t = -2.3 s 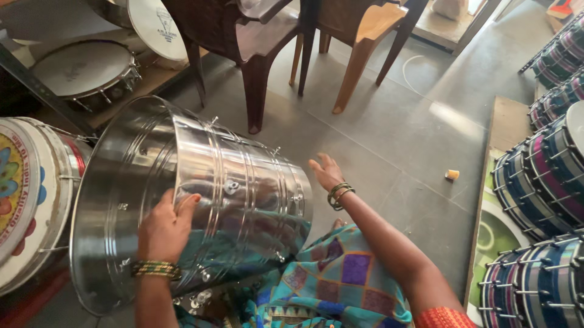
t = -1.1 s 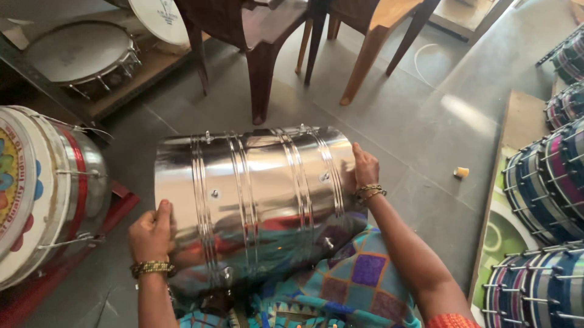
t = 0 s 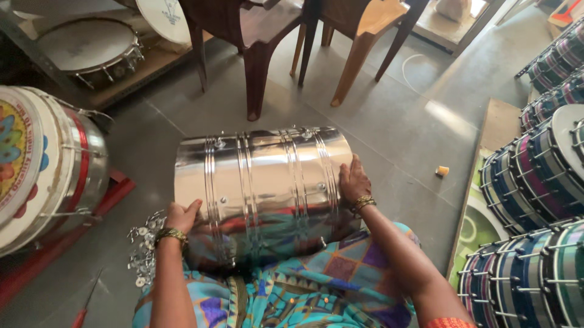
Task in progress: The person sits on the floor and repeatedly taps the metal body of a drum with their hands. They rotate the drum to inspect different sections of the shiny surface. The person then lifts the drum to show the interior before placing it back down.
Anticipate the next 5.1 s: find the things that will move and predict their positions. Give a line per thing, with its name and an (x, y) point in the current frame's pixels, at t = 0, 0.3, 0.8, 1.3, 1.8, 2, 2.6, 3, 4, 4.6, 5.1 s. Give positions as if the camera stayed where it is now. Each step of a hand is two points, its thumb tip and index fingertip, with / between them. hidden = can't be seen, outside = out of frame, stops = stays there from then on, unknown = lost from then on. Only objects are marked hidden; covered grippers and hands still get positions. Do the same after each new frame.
left hand: (200, 202)/(192, 220) (203, 207)/(186, 217) (190, 208)/(165, 202) (212, 212)/(212, 198) (224, 208)/(217, 201) (224, 207)/(218, 200) (226, 205)/(217, 203) (222, 204)/(210, 203) (191, 197)/(184, 209) (194, 193)/(181, 193) (170, 166)/(176, 181)
right hand: (343, 165)/(356, 154) (344, 168)/(357, 154) (338, 194)/(334, 182) (325, 195)/(321, 187) (322, 189)/(323, 188) (316, 189)/(318, 183) (322, 192)/(326, 188) (329, 183)/(326, 173) (318, 182)/(325, 191) (320, 188)/(326, 193) (352, 149)/(361, 146)

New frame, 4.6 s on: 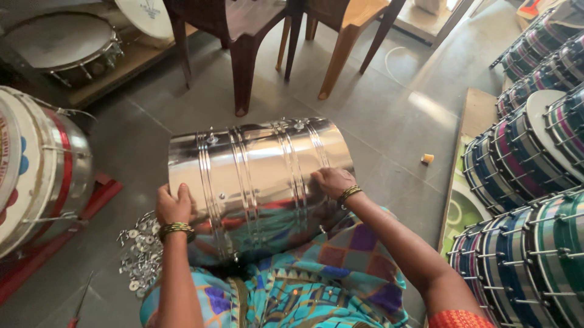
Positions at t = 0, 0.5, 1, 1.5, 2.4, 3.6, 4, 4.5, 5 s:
shiny steel drum shell: (261, 189) (263, 187) (259, 176) (254, 164) (253, 180) (255, 181) (256, 178) stops
left hand: (185, 184)/(170, 185) (156, 158)/(164, 173) (163, 151)/(171, 168) (167, 155)/(171, 171) (185, 170)/(165, 177) (189, 171)/(171, 180) (188, 169)/(173, 178) (178, 162)/(162, 167) (168, 152)/(169, 162)
right hand: (313, 173)/(318, 177) (341, 134)/(349, 132) (339, 124)/(341, 139) (339, 156)/(342, 158) (312, 172)/(309, 161) (314, 166)/(316, 167) (310, 158)/(319, 166) (346, 136)/(347, 141) (332, 124)/(330, 129)

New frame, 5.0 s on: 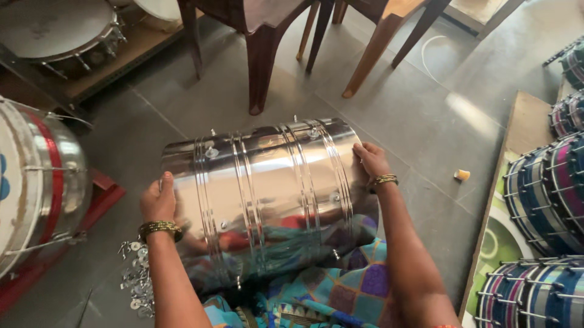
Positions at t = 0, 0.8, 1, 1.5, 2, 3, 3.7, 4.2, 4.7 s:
shiny steel drum shell: (270, 202) (262, 184) (261, 196) (268, 199) (267, 195) stops
left hand: (169, 175)/(171, 183) (161, 182)/(170, 208) (175, 193)/(161, 205) (182, 193)/(171, 201) (184, 193)/(171, 203) (184, 193)/(170, 204) (185, 195)/(174, 202) stops
right hand: (358, 143)/(355, 147) (363, 184)/(361, 178) (365, 197)/(364, 189) (340, 182)/(337, 173) (338, 186)/(335, 180) (334, 177)/(342, 182) (340, 183)/(340, 179) (340, 183)/(341, 177) (333, 183)/(339, 181)

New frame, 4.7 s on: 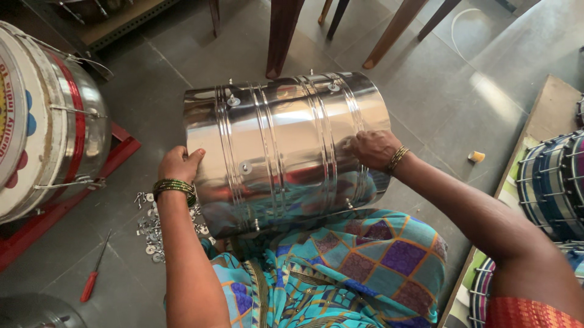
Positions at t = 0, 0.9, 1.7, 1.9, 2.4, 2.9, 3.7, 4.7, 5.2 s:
shiny steel drum shell: (287, 153) (285, 155) (285, 152) (284, 154) (280, 131) (282, 151) (283, 167) stops
left hand: (203, 151)/(191, 158) (202, 150)/(187, 158) (184, 133)/(181, 140) (186, 129)/(191, 136) (182, 119)/(189, 132) (199, 139)/(190, 155) (212, 156)/(179, 155) (214, 158)/(184, 156) (213, 158)/(184, 158)
right hand: (350, 148)/(356, 147) (349, 137)/(355, 151) (390, 114)/(388, 111) (383, 107)/(379, 112) (380, 107)/(377, 108) (378, 160)/(383, 159) (353, 173)/(351, 164) (349, 163)/(351, 161) (354, 166)/(352, 163)

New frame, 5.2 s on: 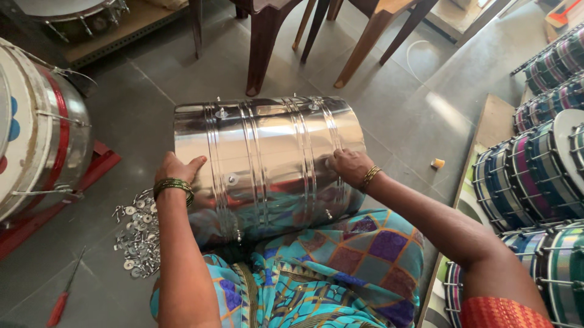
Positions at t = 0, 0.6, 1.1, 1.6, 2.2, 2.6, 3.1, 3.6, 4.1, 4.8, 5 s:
shiny steel drum shell: (270, 169) (269, 167) (271, 168) (270, 167) (275, 169) (270, 160) (267, 151) (264, 166) (265, 162) (262, 166) (262, 167)
left hand: (206, 161)/(177, 162) (205, 158)/(175, 161) (206, 159)/(176, 160) (204, 160)/(175, 161) (166, 129)/(167, 142) (163, 123)/(176, 143) (176, 143)/(176, 168) (189, 152)/(162, 161) (193, 151)/(166, 158) stops
right hand: (336, 167)/(335, 164) (329, 150)/(341, 168) (326, 160)/(335, 164) (324, 157)/(334, 164) (368, 119)/(368, 118) (360, 111)/(360, 131) (357, 145)/(359, 148) (354, 155)/(357, 144) (334, 163)/(327, 153) (325, 156)/(328, 156) (326, 162)/(327, 159)

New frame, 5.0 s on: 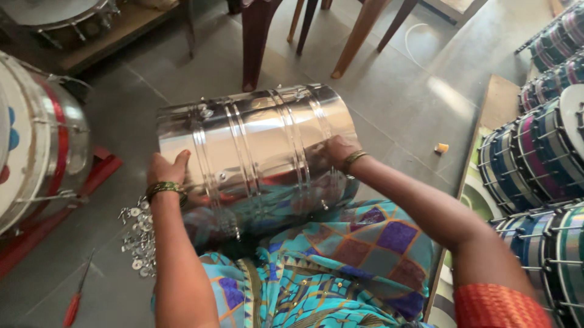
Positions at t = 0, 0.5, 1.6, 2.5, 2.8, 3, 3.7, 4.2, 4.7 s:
shiny steel drum shell: (257, 164) (261, 162) (260, 164) (258, 163) (264, 163) (269, 164) (266, 150) (263, 148) (263, 159)
left hand: (189, 153)/(164, 159) (190, 151)/(165, 159) (189, 153)/(165, 159) (188, 154)/(163, 159) (175, 145)/(150, 149) (156, 135)/(143, 144) (157, 126)/(165, 144) (176, 144)/(167, 172) (180, 158)/(168, 175)
right hand: (321, 155)/(322, 153) (328, 154)/(327, 149) (318, 141)/(327, 148) (314, 153)/(325, 155) (351, 120)/(355, 123) (366, 122)/(365, 122) (347, 105)/(346, 117) (351, 129)/(352, 138) (322, 157)/(322, 143)

